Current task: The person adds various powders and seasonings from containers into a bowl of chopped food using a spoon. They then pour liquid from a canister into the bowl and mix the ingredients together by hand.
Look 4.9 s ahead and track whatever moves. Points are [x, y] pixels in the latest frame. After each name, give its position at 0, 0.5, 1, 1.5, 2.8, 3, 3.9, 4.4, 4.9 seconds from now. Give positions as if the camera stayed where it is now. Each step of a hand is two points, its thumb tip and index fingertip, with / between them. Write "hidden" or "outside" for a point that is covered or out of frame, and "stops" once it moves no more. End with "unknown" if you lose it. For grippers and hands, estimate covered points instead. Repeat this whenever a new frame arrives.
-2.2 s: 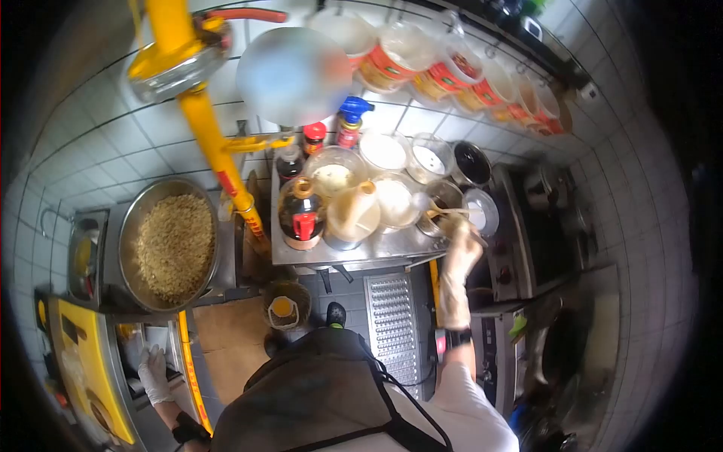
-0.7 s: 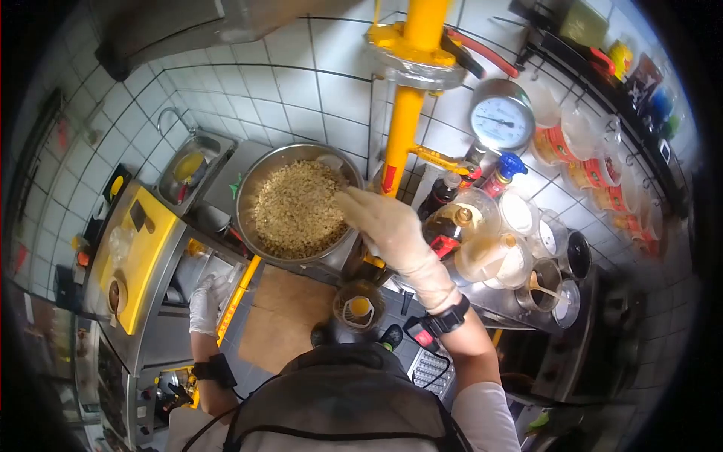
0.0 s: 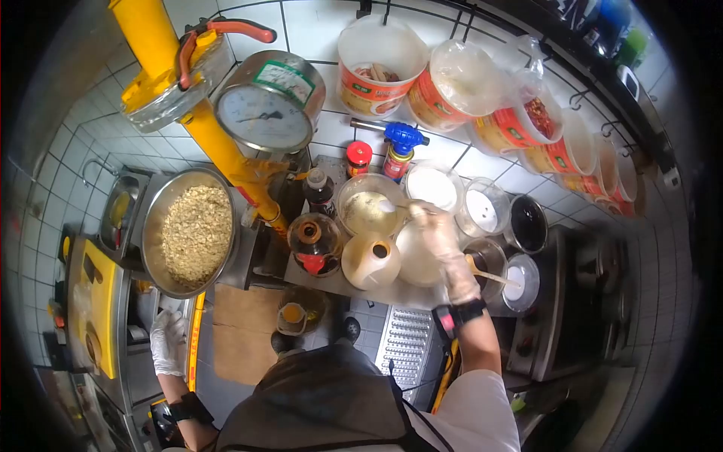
long-handled metal spoon: [403, 208] [398, 205] [402, 211] [400, 208] [424, 180] [464, 194] [210, 279] [143, 283] [158, 289]
clear plastic tub of pale yellow powder: [372, 207] [372, 207] [372, 207] [372, 207] [414, 195] [457, 217] [156, 281] [115, 282] [135, 270]
left hand: [163, 316]/[168, 310] [179, 332]/[185, 328] [185, 321]/[189, 316] [190, 318]/[194, 313] [193, 319]/[199, 314] [193, 312]/[198, 307] [131, 294]/[129, 300] [107, 297]/[103, 298] [115, 281]/[114, 286]
right hand: [415, 212]/[410, 206] [405, 208]/[402, 204] [413, 204]/[409, 206] [408, 201]/[409, 204] [450, 192]/[453, 193] [489, 232]/[492, 233] [210, 283]/[212, 279] [157, 280]/[157, 278] [171, 277]/[172, 282]

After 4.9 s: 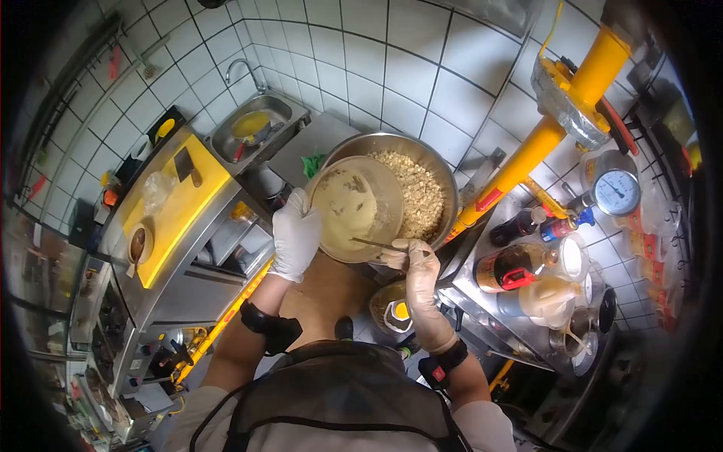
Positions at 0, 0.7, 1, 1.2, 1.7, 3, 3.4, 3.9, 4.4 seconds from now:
long-handled metal spoon: [375, 244] [428, 175] [431, 180] [394, 195] [337, 224] [340, 216] [416, 195] [457, 248] [584, 354]
clear plastic tub of pale yellow powder: [355, 209] [285, 180] [290, 186] [303, 189] [318, 196] [314, 192] [299, 195] [377, 225] [588, 336]
left hand: [310, 207]/[306, 212] [244, 191]/[237, 198] [251, 197]/[242, 206] [262, 196]/[256, 207] [280, 200]/[278, 200] [275, 199]/[270, 206] [260, 205]/[255, 211] [328, 221]/[317, 227] [573, 310]/[570, 310]
right hand: [415, 241]/[399, 245] [463, 180]/[452, 180] [457, 205]/[455, 197] [433, 225]/[429, 223] [379, 214]/[367, 220] [387, 215]/[375, 218] [457, 197]/[446, 199] [523, 266]/[500, 261] [605, 348]/[607, 352]

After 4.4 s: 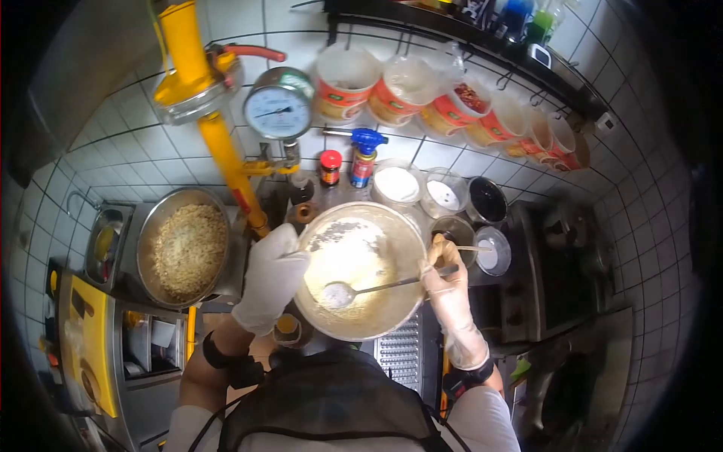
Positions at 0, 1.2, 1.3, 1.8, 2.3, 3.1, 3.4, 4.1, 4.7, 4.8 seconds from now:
long-handled metal spoon: [384, 286] [357, 207] [358, 207] [414, 171] [404, 192] [415, 187] [419, 182] [427, 175] [448, 208] [449, 215]
clear plastic tub of pale yellow powder: [358, 269] [345, 198] stops
left hand: [302, 257]/[287, 262] [273, 262]/[275, 263] [272, 264]/[274, 265] [273, 262]/[275, 260] [251, 279]/[251, 278] [244, 279]/[247, 278] [276, 274]/[279, 272] [419, 229]/[433, 234] [406, 210]/[422, 205] [408, 213]/[423, 207]
right hand: [420, 262]/[429, 264] [366, 193]/[371, 195] [368, 195]/[373, 197] [429, 175]/[425, 177] [420, 187]/[415, 192] [438, 183]/[432, 186] [446, 180]/[440, 183] [455, 171]/[448, 175] [483, 198]/[475, 204] [487, 207]/[478, 213]

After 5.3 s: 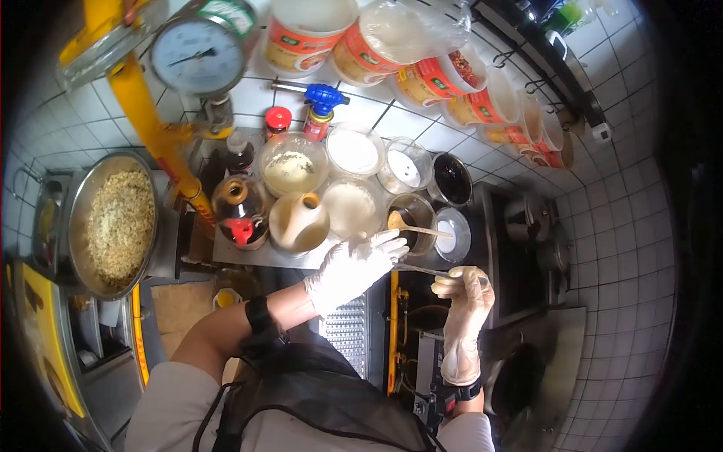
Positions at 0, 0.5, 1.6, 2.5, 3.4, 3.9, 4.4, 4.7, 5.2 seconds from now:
long-handled metal spoon: [416, 269] [222, 313] [62, 203] [309, 274] [420, 168] [421, 172] [424, 178] [440, 176] [435, 171]
left hand: [364, 234]/[397, 234] [187, 286]/[213, 271] [78, 321]/[86, 308] [129, 304]/[140, 298] [209, 298]/[218, 298] [211, 282]/[220, 282] [211, 272]/[220, 273] stops
right hand: [473, 269]/[457, 272] [272, 301]/[267, 306] [71, 215]/[76, 209] [366, 333]/[354, 315] [431, 167]/[429, 165] [436, 175]/[432, 173] [432, 184]/[429, 180] [451, 183]/[448, 179] [442, 176]/[440, 173]

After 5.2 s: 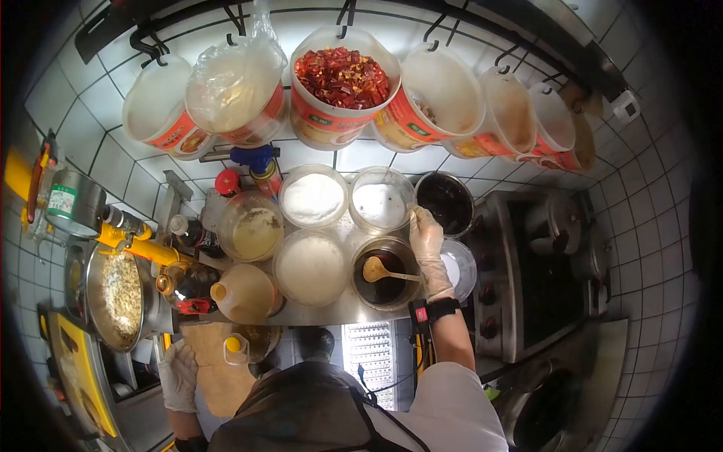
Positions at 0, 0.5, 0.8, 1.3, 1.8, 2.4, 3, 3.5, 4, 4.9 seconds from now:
long-handled metal spoon: [404, 208] [402, 221] [382, 207] [383, 201] [404, 218] [392, 218] [398, 216] [406, 211] [404, 230] [167, 389]
left hand: [168, 343]/[180, 341] [169, 342]/[180, 340] [174, 340]/[184, 339] [177, 339]/[187, 338] [178, 340]/[187, 341] [177, 340]/[186, 339] [185, 341]/[197, 341] [310, 304]/[333, 309] [333, 230]/[358, 224] [139, 367]/[156, 358]
right hand: [413, 213]/[412, 209] [413, 222]/[414, 221] [388, 205]/[389, 207] [394, 192]/[393, 199] [418, 218]/[415, 219] [419, 219]/[410, 220] [435, 220]/[425, 221] [445, 213]/[434, 214] [463, 227]/[446, 232] [160, 385]/[174, 385]

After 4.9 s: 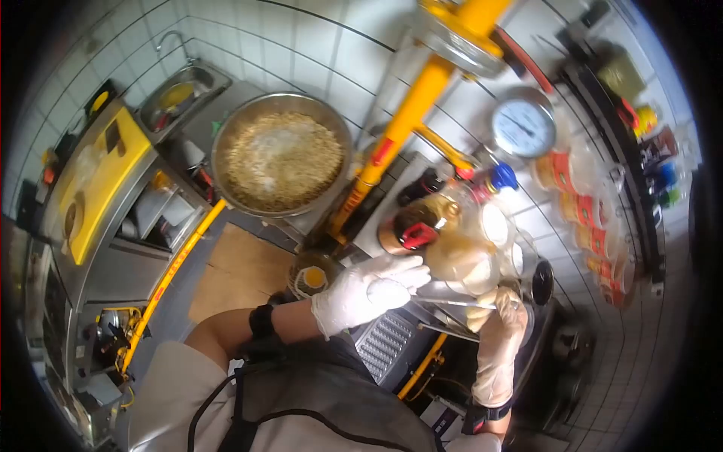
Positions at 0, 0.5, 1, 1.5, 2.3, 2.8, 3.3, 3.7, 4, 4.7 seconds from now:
long-handled metal spoon: [435, 299] [313, 140] [333, 135] [311, 84] [326, 160] [542, 289] [530, 273] [527, 272] [541, 272] [462, 227]
left hand: [391, 260]/[421, 263] [223, 206]/[226, 188] [207, 150]/[226, 136] [201, 159]/[211, 141] [198, 187]/[218, 175] [241, 197]/[251, 185] [277, 211]/[283, 194] [284, 211]/[289, 192] [281, 209]/[288, 192] [173, 219]/[186, 211]
right hand: [509, 292]/[489, 298] [383, 125]/[363, 132] [391, 127]/[380, 132] [350, 80]/[341, 84] [345, 197]/[346, 190] [560, 309]/[555, 304] [538, 277]/[532, 278] [540, 286]/[535, 283] [555, 292]/[550, 287] [527, 243]/[510, 241]

